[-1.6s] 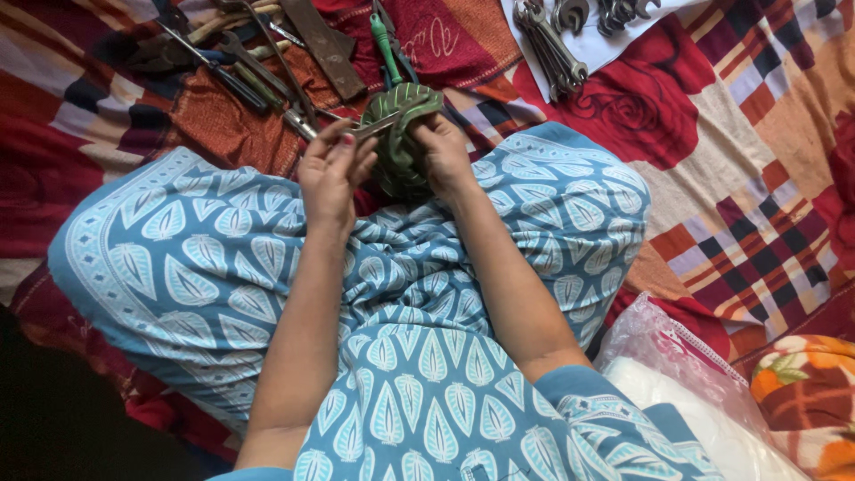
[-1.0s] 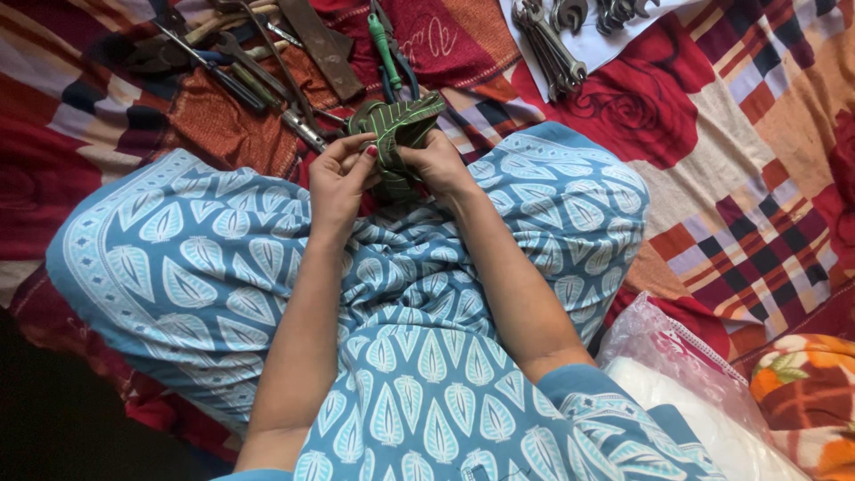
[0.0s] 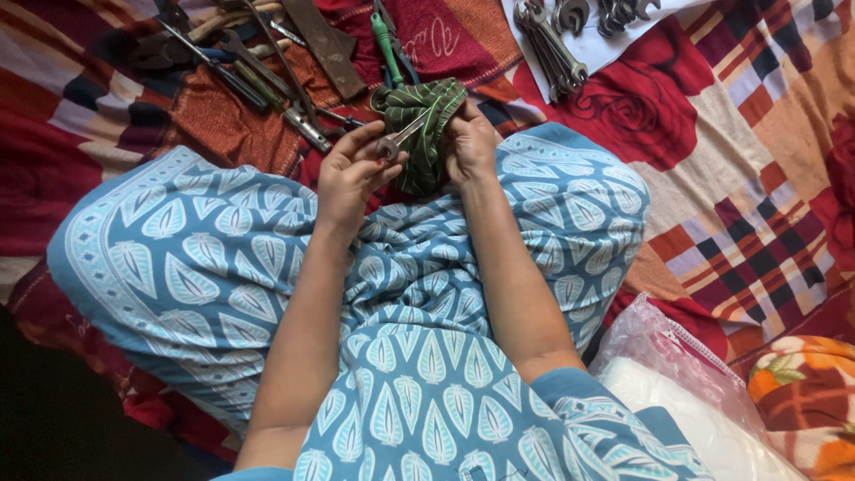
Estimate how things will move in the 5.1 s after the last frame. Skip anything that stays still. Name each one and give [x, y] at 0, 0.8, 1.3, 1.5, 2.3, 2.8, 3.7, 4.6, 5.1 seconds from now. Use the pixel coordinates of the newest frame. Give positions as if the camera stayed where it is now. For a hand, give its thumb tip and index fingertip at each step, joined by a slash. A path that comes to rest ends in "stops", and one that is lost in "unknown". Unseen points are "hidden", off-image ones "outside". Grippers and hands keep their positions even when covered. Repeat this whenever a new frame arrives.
green striped cloth: [421, 127] [410, 129] [459, 119] [448, 117] [441, 113] [418, 127] [408, 140] [432, 115] [432, 115]
small silver open-ended wrench: [407, 131] [393, 115] [384, 105] [406, 113] [378, 125] [372, 128] [360, 134] [365, 133] [531, 62]
left hand: [377, 162]/[384, 131] [386, 149]/[395, 135] [355, 139]/[363, 124] [371, 142]/[382, 127] [331, 135]/[345, 130] [366, 142]/[378, 131] [347, 132]/[354, 123] [359, 137]/[371, 127] [413, 144]/[420, 120]
right hand: [442, 114]/[442, 91] [409, 142]/[404, 130] [497, 92]/[475, 88] [470, 101]/[466, 80] [465, 98]/[460, 79] [410, 129]/[400, 124] [376, 182]/[369, 173] [385, 156]/[377, 130] [545, 74]/[543, 63]

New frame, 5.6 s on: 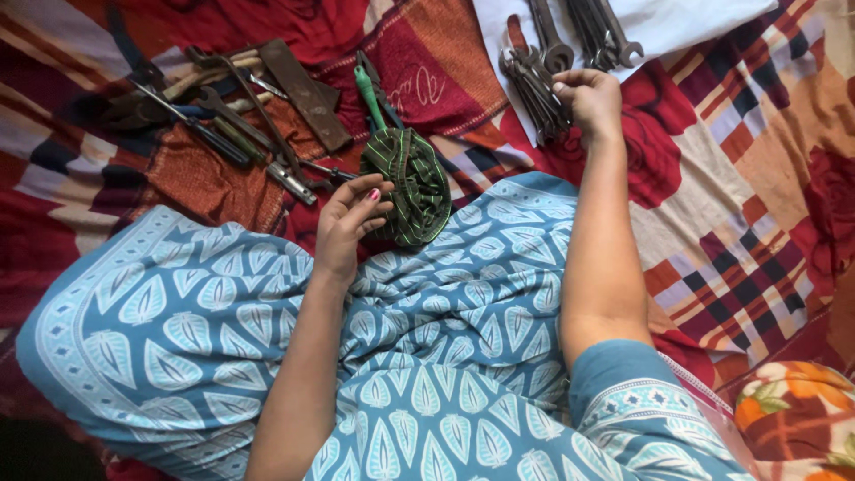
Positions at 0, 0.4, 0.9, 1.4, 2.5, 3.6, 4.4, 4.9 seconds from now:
green striped cloth: [407, 186] [407, 186] [407, 186] [407, 186] [407, 186] [407, 186] [370, 189] [374, 194]
dark steel open-ended wrench: [235, 119] [235, 119] [235, 119] [235, 119] [235, 119] [262, 142] [331, 209] [343, 203]
left hand: [371, 195]/[378, 179] [376, 198]/[382, 182] [380, 199]/[384, 184] [380, 199]/[385, 184] [320, 192]/[298, 177] [272, 197]/[264, 188] [282, 185]/[340, 169] [285, 191]/[352, 182]
right hand: [556, 87]/[554, 81] [539, 88]/[545, 77] [529, 102]/[542, 79] [529, 102]/[537, 81] [494, 63]/[507, 43] [275, 179]/[283, 181] [369, 220]/[348, 198] [402, 194]/[383, 158]

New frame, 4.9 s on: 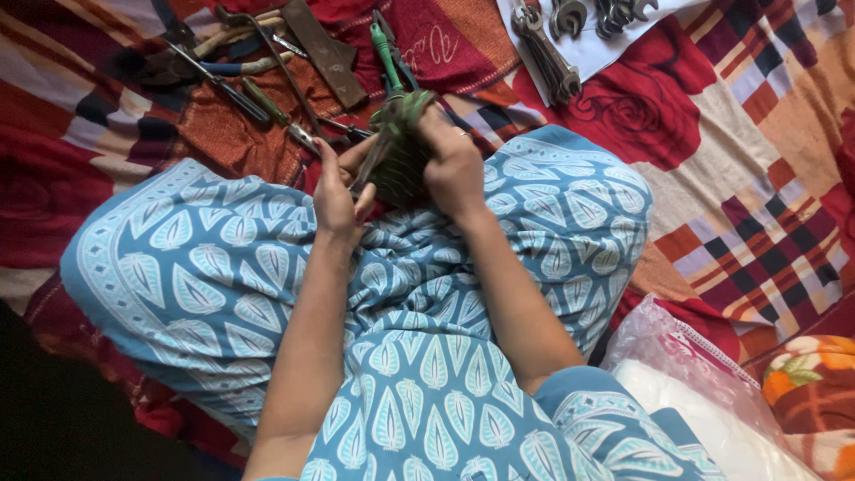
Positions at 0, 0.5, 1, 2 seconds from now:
dark steel open-ended wrench: [371, 159] [384, 168] [393, 153] [333, 143]
left hand: [315, 142]/[381, 137] [337, 139]/[400, 154] [376, 157]/[399, 159] [341, 146]/[332, 128]
right hand: [431, 151]/[413, 112] [414, 150]/[423, 125] [424, 134]/[429, 122] [386, 180]/[377, 146]

